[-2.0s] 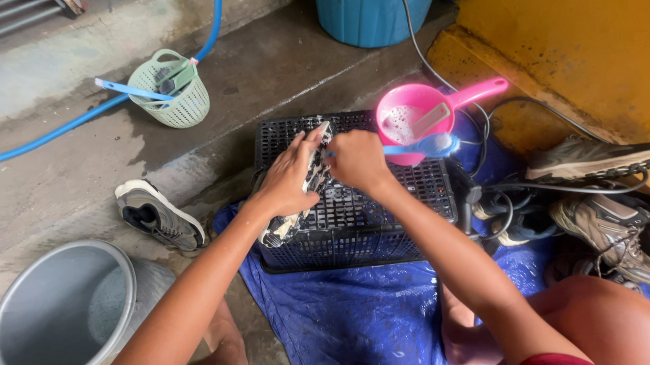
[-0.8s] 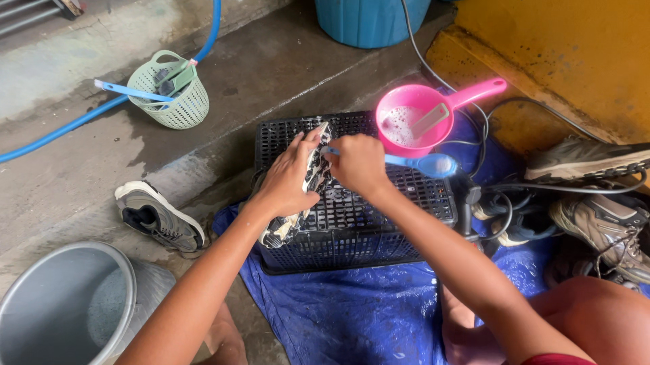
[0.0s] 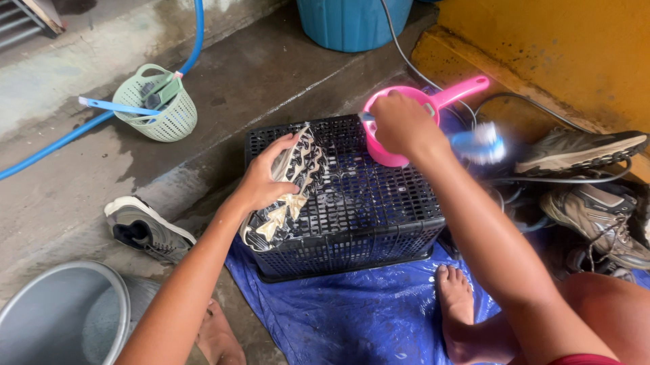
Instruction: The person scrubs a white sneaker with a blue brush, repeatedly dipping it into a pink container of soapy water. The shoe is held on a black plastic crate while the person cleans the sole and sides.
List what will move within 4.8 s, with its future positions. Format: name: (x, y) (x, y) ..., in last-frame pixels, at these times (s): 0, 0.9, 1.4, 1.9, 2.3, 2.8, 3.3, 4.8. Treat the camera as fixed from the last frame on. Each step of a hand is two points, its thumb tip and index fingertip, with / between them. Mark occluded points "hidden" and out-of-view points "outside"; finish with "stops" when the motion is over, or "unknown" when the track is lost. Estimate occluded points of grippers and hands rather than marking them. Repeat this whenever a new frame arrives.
white sneaker with black tread: (287, 191) (291, 195) (292, 194) (278, 201) (276, 206) stops
blue scrub brush with white bristles: (437, 134) (381, 169) (383, 168) (379, 171) (379, 172) (378, 156) (383, 156) (378, 171)
left hand: (296, 192)/(296, 142) (301, 194)/(304, 138) (301, 198)/(304, 138) (288, 206)/(300, 145) (297, 208)/(306, 145) (302, 212)/(308, 146) stops
right hand: (378, 131)/(375, 124) (319, 162)/(324, 157) (321, 165)/(325, 159) (320, 172)/(321, 162) (320, 173)/(322, 164) (321, 170)/(321, 163) (324, 168)/(324, 162) (319, 182)/(317, 175)

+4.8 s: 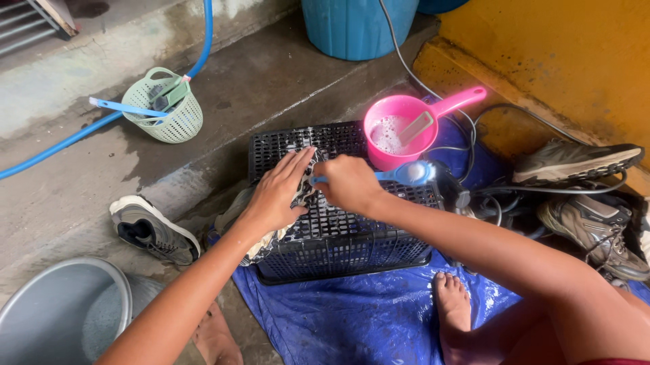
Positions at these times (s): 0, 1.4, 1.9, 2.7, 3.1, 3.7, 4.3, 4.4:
blue scrub brush with white bristles: (379, 176) (382, 172) (388, 166) (386, 166) (384, 170) (437, 143) (445, 135) (447, 134)
left hand: (303, 214)/(312, 151) (304, 210)/(310, 147) (306, 207)/(311, 147) (307, 205)/(311, 145) (306, 203)/(311, 145) (309, 212)/(307, 143) (306, 200)/(308, 144) (305, 200)/(308, 143)
right hand: (321, 186)/(319, 179) (321, 174)/(323, 166) (321, 166)/(324, 162) (320, 167)/(321, 162) (321, 170)/(320, 163) (381, 142)/(384, 136) (400, 153)/(401, 148) (402, 149)/(403, 145)

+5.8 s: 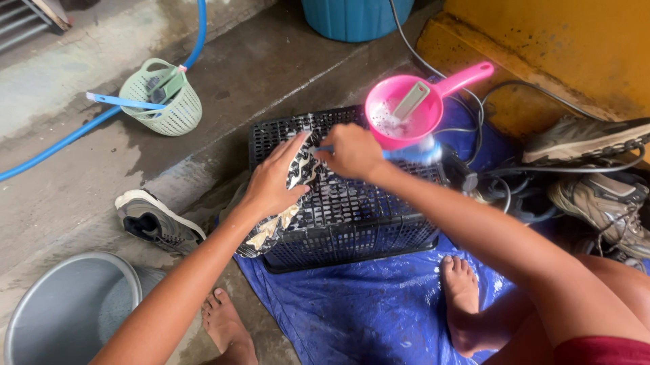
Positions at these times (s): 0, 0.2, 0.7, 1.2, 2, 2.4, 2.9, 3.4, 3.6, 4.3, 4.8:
blue scrub brush with white bristles: (385, 154) (385, 156) (384, 144) (380, 138) (375, 145) (375, 147) (379, 142) (377, 163) stops
right hand: (320, 155)/(320, 156) (319, 157)/(319, 156) (328, 152)/(330, 152) (334, 158)/(332, 162) (331, 155)/(328, 154) (330, 158)/(324, 154) (336, 157)/(331, 153) (317, 148)/(316, 147) (320, 152)/(322, 147) (320, 156)/(319, 154) (319, 157)/(323, 155)

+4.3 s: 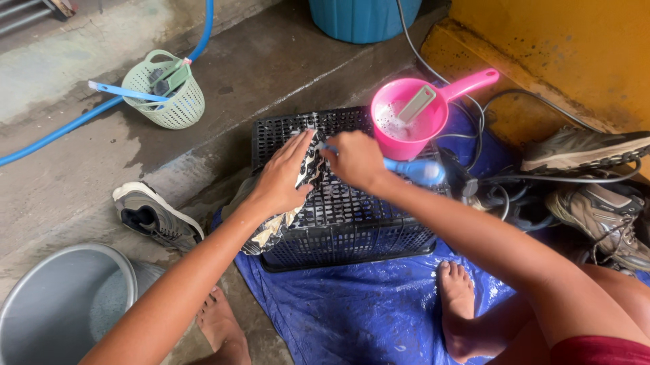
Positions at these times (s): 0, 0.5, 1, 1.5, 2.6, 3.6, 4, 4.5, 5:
right hand: (325, 155)/(324, 153) (325, 157)/(328, 154) (321, 167)/(324, 165) (321, 171)/(322, 169) (318, 160)/(321, 154) (316, 163)/(316, 161) (318, 157)/(317, 157) (320, 166)/(325, 162) (324, 162)/(327, 161)

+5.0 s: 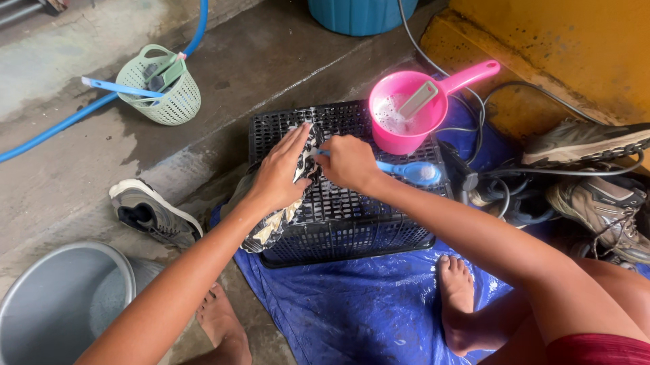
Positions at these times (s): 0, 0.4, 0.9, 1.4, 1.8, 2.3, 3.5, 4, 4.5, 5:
blue scrub brush with white bristles: (380, 166) (383, 162) (381, 163) (383, 155) (385, 149) (383, 155) (434, 110) (391, 151) (394, 146) (387, 148)
right hand: (322, 158)/(325, 156) (320, 159)/(325, 153) (321, 163)/(326, 160) (318, 163)/(325, 157) (323, 150)/(323, 149) (319, 145)/(324, 155) (354, 111)/(355, 106) (321, 150)/(323, 148) (327, 145)/(331, 140) (322, 150)/(326, 144)

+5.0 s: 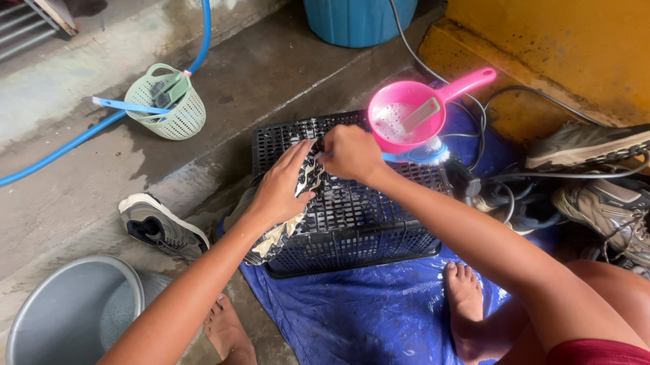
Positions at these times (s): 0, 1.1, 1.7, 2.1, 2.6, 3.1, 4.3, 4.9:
blue scrub brush with white bristles: (387, 157) (387, 165) (386, 163) (386, 160) (389, 164) (388, 157) (425, 118) (449, 125)
right hand: (323, 160)/(327, 155) (318, 159)/(320, 156) (321, 163)/(325, 157) (323, 161)/(327, 156) (323, 161)/(327, 158) (330, 153)/(330, 152) (347, 119)/(344, 119) (384, 123)/(380, 116)

